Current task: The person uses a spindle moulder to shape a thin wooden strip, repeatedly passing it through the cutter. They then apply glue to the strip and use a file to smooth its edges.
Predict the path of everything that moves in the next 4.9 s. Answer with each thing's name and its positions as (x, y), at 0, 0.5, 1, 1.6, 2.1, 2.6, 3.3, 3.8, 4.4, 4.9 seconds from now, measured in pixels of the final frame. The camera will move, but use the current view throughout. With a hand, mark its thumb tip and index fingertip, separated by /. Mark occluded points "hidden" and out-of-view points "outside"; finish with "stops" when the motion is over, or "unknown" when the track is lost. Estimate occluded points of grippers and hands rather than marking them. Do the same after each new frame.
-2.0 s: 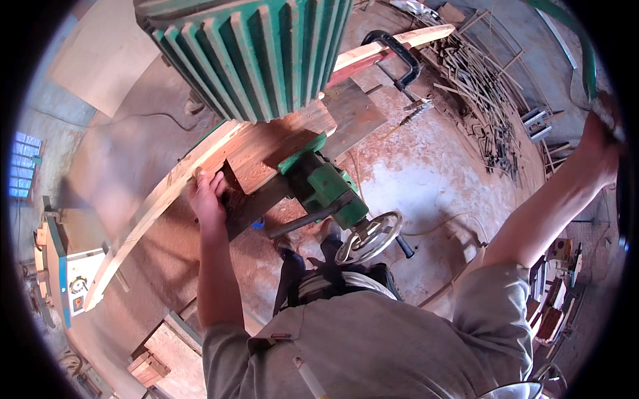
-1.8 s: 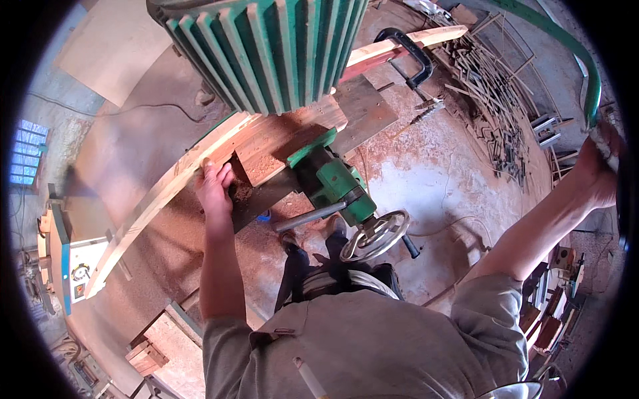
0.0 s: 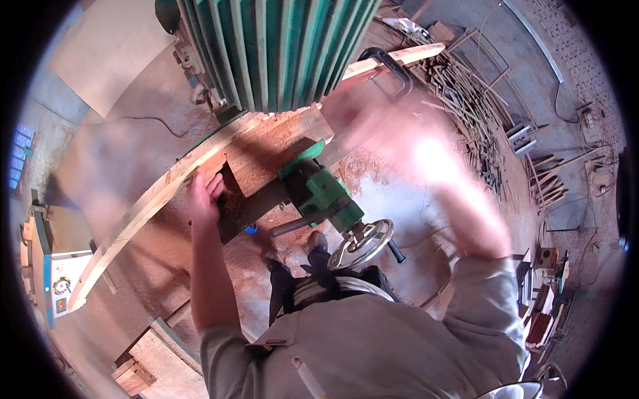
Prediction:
thin curved wooden strip: (236, 146) (242, 142) (202, 176) (194, 249) (222, 285) (204, 374) outside outside outside outside
metal vise locking lever: (297, 224) (373, 186) (361, 183) (361, 183) (361, 183) hidden hidden hidden hidden hidden
left hand: (201, 168)/(205, 167) (207, 163)/(212, 162) (150, 214)/(155, 211) (176, 303)/(162, 290) (252, 345)/(234, 342) (258, 393)/(246, 391) outside outside outside outside
right hand: (392, 102)/(372, 77) (395, 143)/(388, 157) (435, 160)/(426, 166) (236, 248)/(234, 248) (226, 284)/(220, 281) (223, 385)/(214, 381) outside outside outside outside

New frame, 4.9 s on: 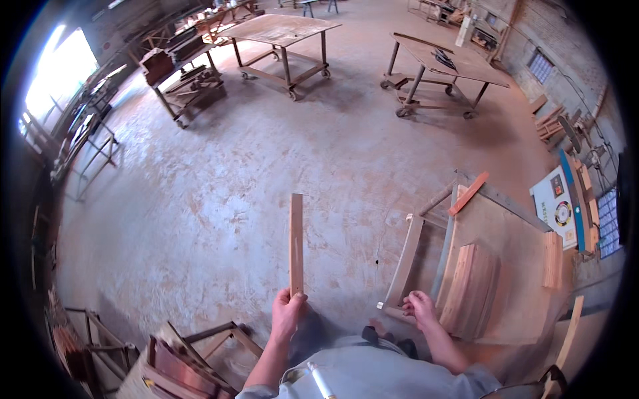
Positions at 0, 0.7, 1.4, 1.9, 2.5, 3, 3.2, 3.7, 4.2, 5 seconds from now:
thin curved wooden strip: (297, 246) (157, 172) (121, 131) (105, 123) (111, 97) (116, 82) (123, 72) (135, 54) (150, 43) (169, 30)
left hand: (300, 291)/(301, 291) (159, 196)/(162, 199) (120, 142)/(123, 144) (105, 129)/(106, 130) (107, 104)/(107, 105) (113, 86)/(114, 87) (118, 77)/(119, 78) (132, 58)/(132, 58) (146, 47)/(146, 47) (165, 31)/(165, 32)
right hand: (410, 294)/(408, 295) (309, 207)/(307, 208) (215, 153)/(221, 156) (145, 102)/(147, 104) (143, 106)/(143, 107) (137, 79)/(137, 81) (139, 76)/(139, 77) (152, 60)/(152, 61) (165, 43)/(166, 43) (189, 30)/(194, 28)

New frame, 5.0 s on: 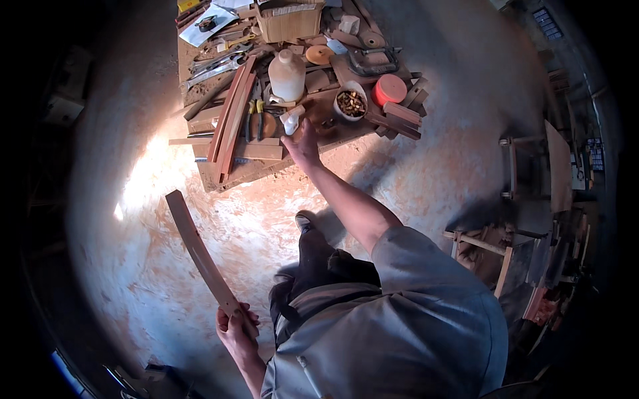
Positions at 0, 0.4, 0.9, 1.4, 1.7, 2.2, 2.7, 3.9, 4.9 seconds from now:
thin curved wooden strip: (205, 262) (182, 200) (142, 134) (131, 128) (131, 129) (135, 133) (136, 137) (150, 137) (138, 130)
small white glue bottle: (291, 123) (296, 123) (186, 152) (119, 165) (121, 163) (126, 168) (126, 173) (136, 182) (299, 139)
left hand: (237, 312)/(237, 306) (196, 255)/(200, 250) (139, 187)/(147, 180) (123, 178)/(134, 166) (125, 177)/(134, 165) (128, 182)/(138, 169) (129, 187)/(138, 173) (135, 189)/(147, 179) (128, 173)/(138, 171)
right hand: (282, 139)/(303, 118) (292, 127)/(303, 119) (208, 163)/(213, 150) (141, 179)/(147, 168) (142, 177)/(150, 164) (147, 182)/(155, 169) (145, 186)/(156, 175) (153, 196)/(167, 188) (299, 150)/(310, 144)

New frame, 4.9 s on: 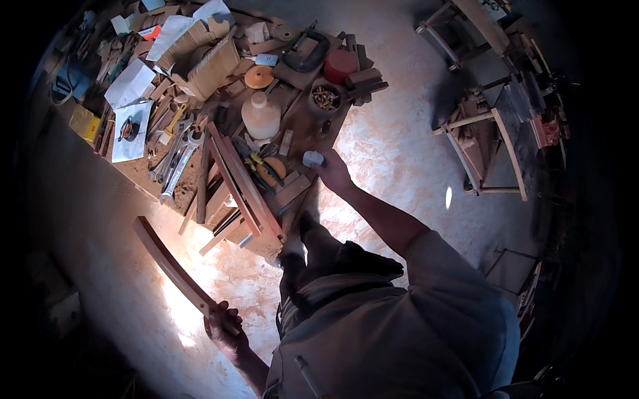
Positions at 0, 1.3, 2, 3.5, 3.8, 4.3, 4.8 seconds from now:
thin curved wooden strip: (178, 274) (120, 321) (76, 253) (80, 162) (75, 158) (49, 177) (36, 174)
small white glue bottle: (313, 160) (208, 223) (183, 179) (179, 172) stops
left hand: (211, 314)/(212, 303) (144, 351)/(149, 345) (81, 283)/(89, 278) (71, 199)/(76, 198) (66, 195)/(72, 194) (44, 200)/(48, 198) (35, 190)/(38, 190)
right hand: (314, 167)/(317, 156) (224, 219)/(234, 206) (200, 179)/(209, 177) (199, 219)/(200, 221) (183, 217)/(184, 222) (100, 183)/(105, 184) (68, 154)/(72, 155)

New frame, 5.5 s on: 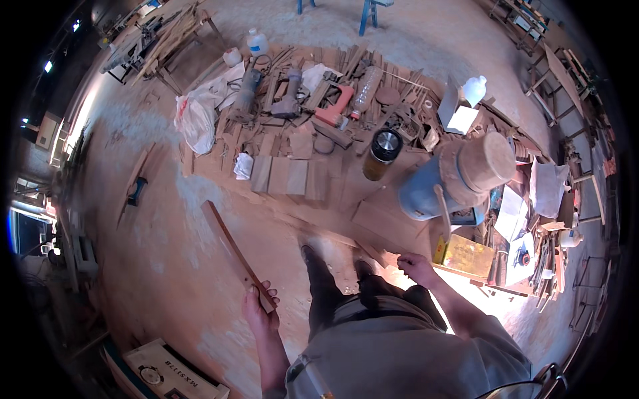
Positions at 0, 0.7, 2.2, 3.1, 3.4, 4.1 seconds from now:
thin curved wooden strip: (237, 257) (198, 210) (170, 127) (158, 194) (154, 191) (164, 122)
round plastic cup of sawdust: (233, 57) (233, 57) (233, 57) (237, 56) (232, 57) (226, 123)
left hand: (252, 287)/(257, 283) (208, 242)/(213, 242) (164, 148)/(169, 150) (163, 218)/(166, 216) (154, 211)/(161, 211) (163, 161)/(170, 160)
right hand: (399, 264)/(397, 263) (357, 250)/(356, 251) (282, 257)/(287, 255) (239, 63)/(242, 56) (236, 62)/(238, 61) (238, 155)/(237, 143)

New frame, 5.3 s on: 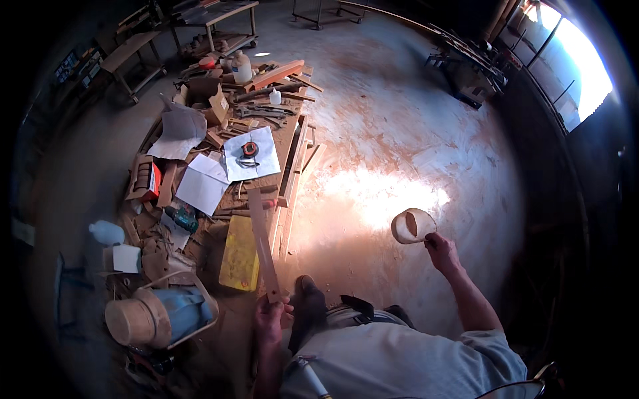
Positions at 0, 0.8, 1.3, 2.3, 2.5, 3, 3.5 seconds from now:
thin curved wooden strip: (263, 244) (230, 161) (226, 171) (268, 172) (261, 150) (262, 117) (265, 116)
round plastic cup of sawdust: (412, 226) (323, 66) (275, 52) (254, 55) (256, 53) (254, 68) (253, 65)
left hand: (278, 302)/(278, 295) (264, 180)/(259, 182) (276, 189)/(273, 192) (307, 176)/(311, 163) (299, 151)/(301, 145) (301, 105)/(299, 112) (302, 104)/(298, 110)
right hand: (427, 243)/(427, 239) (339, 82)/(338, 81) (289, 64)/(289, 64) (260, 62)/(258, 64) (264, 59)/(259, 59) (251, 68)/(253, 68) (249, 67)/(253, 67)

